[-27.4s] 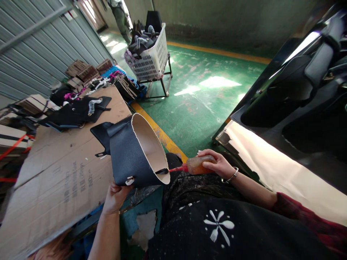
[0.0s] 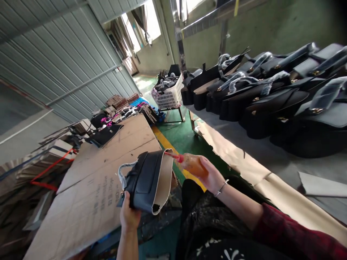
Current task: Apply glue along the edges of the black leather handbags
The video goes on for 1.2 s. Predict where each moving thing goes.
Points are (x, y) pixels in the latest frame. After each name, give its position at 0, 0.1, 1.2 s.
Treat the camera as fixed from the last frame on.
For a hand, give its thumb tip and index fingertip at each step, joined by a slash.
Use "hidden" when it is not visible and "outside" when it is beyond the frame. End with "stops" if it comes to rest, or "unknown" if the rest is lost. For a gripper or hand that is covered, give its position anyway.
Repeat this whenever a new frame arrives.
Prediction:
right hand: (199, 158)/(193, 158) (204, 159)/(201, 158) (200, 161)/(200, 157)

